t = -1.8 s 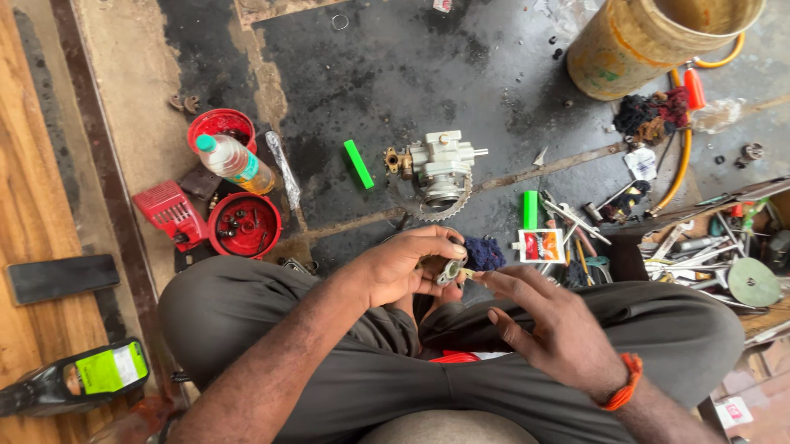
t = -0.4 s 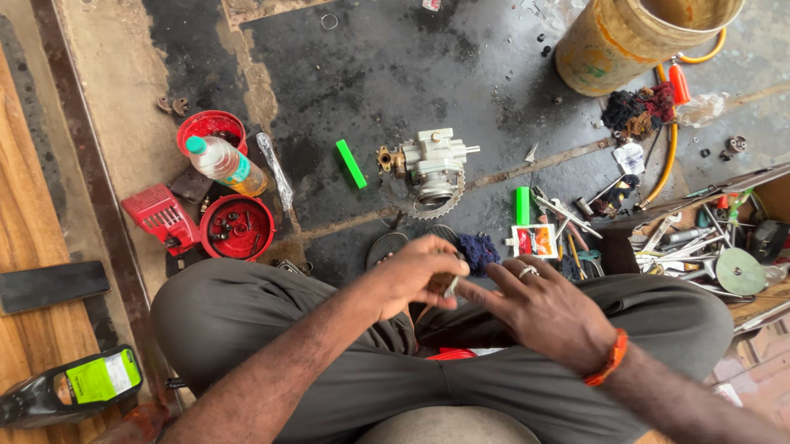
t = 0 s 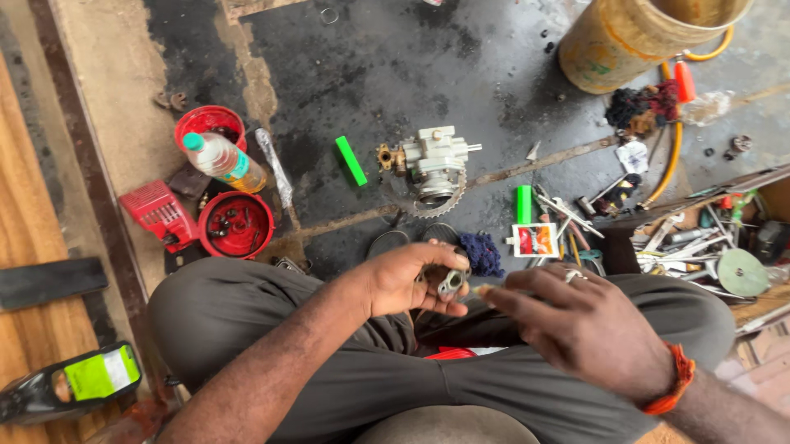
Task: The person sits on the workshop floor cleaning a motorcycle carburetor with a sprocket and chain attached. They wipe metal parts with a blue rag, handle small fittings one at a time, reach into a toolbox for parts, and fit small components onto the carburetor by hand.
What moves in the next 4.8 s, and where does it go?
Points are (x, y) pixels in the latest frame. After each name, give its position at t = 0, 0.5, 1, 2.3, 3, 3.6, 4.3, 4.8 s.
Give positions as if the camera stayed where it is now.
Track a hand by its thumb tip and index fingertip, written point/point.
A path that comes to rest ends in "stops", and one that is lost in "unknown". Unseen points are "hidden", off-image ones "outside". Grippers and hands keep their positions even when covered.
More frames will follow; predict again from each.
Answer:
brass flanged fitting: (447, 280) (453, 259) (445, 253) (443, 246) (427, 231) (431, 231) (438, 242) (429, 237)
left hand: (458, 259)/(458, 268) (468, 254)/(465, 234) (450, 236)/(454, 224) (443, 224)/(457, 213) (430, 217)/(426, 204) (453, 231)/(427, 201) (436, 220)/(443, 215) (429, 213)/(434, 213)
right hand: (532, 331)/(493, 293) (504, 301)/(464, 277) (503, 311)/(473, 267) (478, 334)/(505, 244) (410, 320)/(446, 232) (424, 301)/(459, 221) (545, 239)/(448, 227) (485, 280)/(451, 233)

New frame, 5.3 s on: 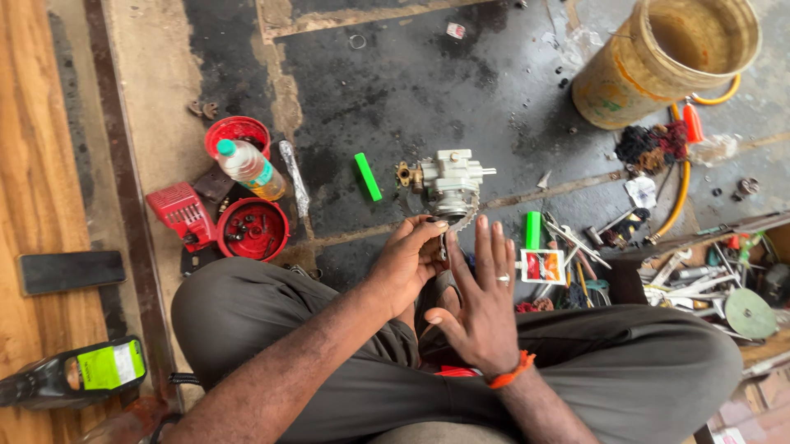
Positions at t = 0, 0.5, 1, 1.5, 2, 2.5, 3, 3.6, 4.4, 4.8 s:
brass flanged fitting: (436, 247) (439, 238) (445, 241) (471, 257) (504, 266) (518, 224) (509, 164) (499, 161) (495, 162) (489, 159)
silver carburetor body with sprocket: (453, 183) (453, 183) (453, 183) (453, 183) (453, 183) (453, 183) (450, 156) (451, 139) (453, 142) (449, 146)
left hand: (438, 226)/(435, 221) (460, 235)/(445, 211) (474, 239)/(456, 211) (468, 243)/(477, 246) (479, 240)/(495, 261) (471, 210)/(471, 233) (420, 130)/(382, 139) (441, 116)/(392, 121) (431, 114)/(392, 127) (431, 121)/(386, 132)
right hand: (425, 308)/(454, 232) (452, 262)/(485, 208) (462, 265)/(486, 219) (472, 275)/(510, 218) (494, 272)/(539, 230) (532, 198)/(541, 176) (495, 123)/(486, 114) (485, 115)/(475, 112) (477, 114)/(470, 111) (472, 110)/(464, 101)

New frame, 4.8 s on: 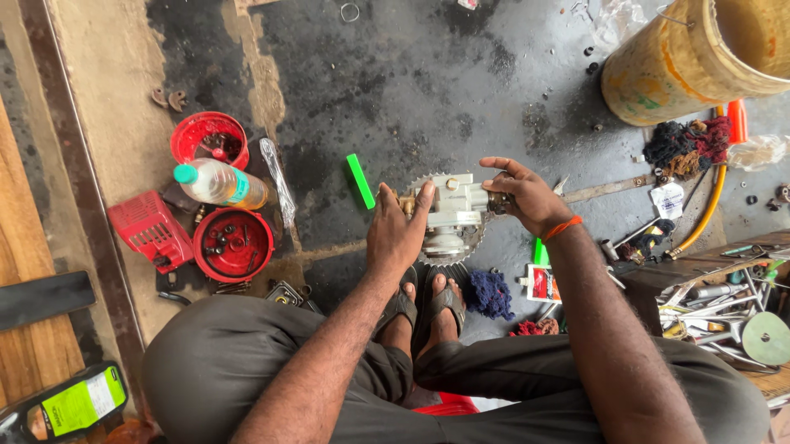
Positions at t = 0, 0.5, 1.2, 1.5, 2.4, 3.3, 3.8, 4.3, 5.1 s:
silver carburetor body with sprocket: (452, 212) (447, 216) (439, 227) (436, 266) stops
dark blue rag: (490, 294) (490, 294) (490, 294) (469, 299) (414, 266) (420, 269) (470, 271) (496, 258) (487, 288)
left hand: (430, 191)/(377, 186) (419, 193)/(372, 195) (407, 202)/(362, 199) (386, 225)/(339, 206) (390, 318)/(403, 326) (382, 297)/(419, 322) (445, 347)/(492, 341) (479, 429)/(460, 322) (472, 411)/(508, 376)
right hand: (481, 175)/(473, 156) (479, 206)/(477, 163) (510, 189)/(512, 175) (457, 339)/(465, 311) (387, 429)/(385, 379) (410, 441)/(409, 404) (469, 400)/(490, 369) (511, 352)/(489, 330) (493, 360)/(478, 346)

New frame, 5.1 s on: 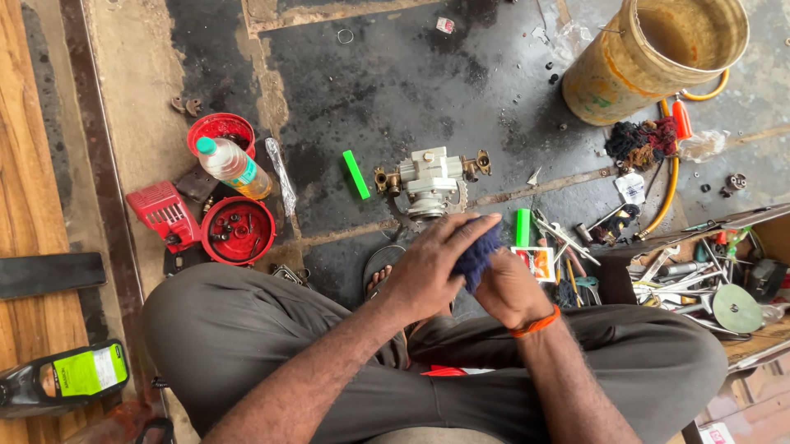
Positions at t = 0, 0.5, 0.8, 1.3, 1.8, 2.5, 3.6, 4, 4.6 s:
dark blue rag: (478, 252) (441, 224) (414, 233) (430, 238) (488, 217) (431, 292) (523, 216) (517, 217) (509, 219)
left hand: (463, 268)/(489, 218) (414, 195)/(448, 201) (396, 182)/(414, 200) (424, 204)/(431, 188) (404, 188)/(468, 209) (423, 188)/(488, 220) (444, 248)/(452, 221) (439, 251)/(455, 208) (464, 261)/(459, 219)
right hand: (480, 244)/(467, 236) (441, 256)/(454, 214) (425, 266)/(404, 239) (420, 272)/(444, 217) (508, 213)/(492, 206) (442, 253)/(416, 255) (549, 204)/(526, 190) (542, 204)/(520, 191) (533, 208)/(511, 199)

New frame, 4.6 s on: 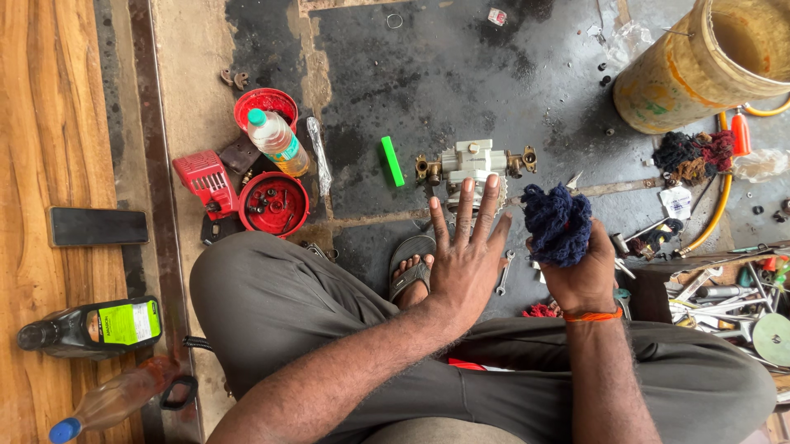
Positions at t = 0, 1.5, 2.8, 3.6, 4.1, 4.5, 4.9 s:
dark blue rag: (555, 223) (507, 278) stops
small metal valve fittings: hidden hidden hidden (237, 162) (421, 181) (462, 197) (494, 210)
left hand: (506, 261)/(506, 218) (294, 255)/(285, 219) (242, 188)/(238, 189) (230, 158)/(228, 153) (413, 194)/(410, 172) (473, 224)/(472, 218) (494, 217)/(487, 208)
right hand: (586, 214)/(562, 202) (504, 245)/(512, 230) (625, 209)/(633, 212) (675, 247)/(690, 250) (461, 239)/(485, 186) (477, 251)/(485, 217) (497, 227)/(501, 202)

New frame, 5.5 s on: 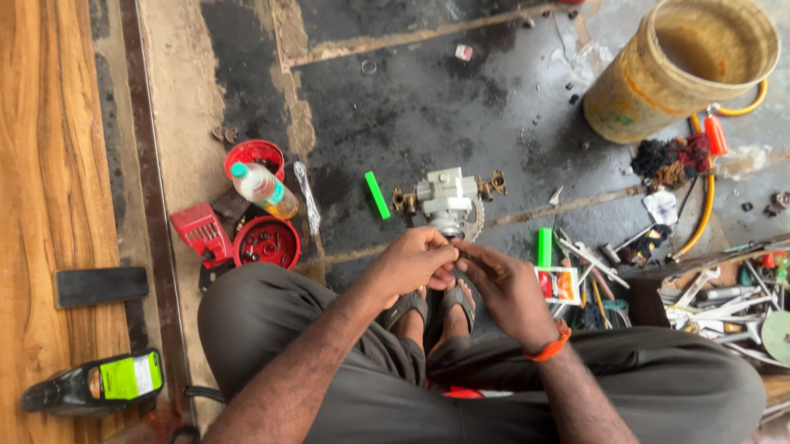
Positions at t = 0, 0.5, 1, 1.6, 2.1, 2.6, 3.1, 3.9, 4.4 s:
small metal valve fittings: (453, 247) hidden hidden hidden (444, 277) (433, 276) (452, 266) (443, 270) (432, 277)
left hand: (450, 245)/(449, 251) (402, 189)/(404, 181) (433, 213)/(433, 205) (449, 212)/(474, 223) (446, 228)/(489, 241) (427, 221)/(472, 239) (453, 241)/(476, 249) (458, 246)/(473, 247) (456, 250)/(475, 239)
right hand: (465, 264)/(461, 239) (494, 243)/(483, 228) (501, 242)/(492, 229) (475, 258)/(471, 238) (472, 269)/(471, 247) (449, 276)/(444, 256) (464, 272)/(464, 248) (482, 263)/(482, 247) (514, 248)/(505, 238)

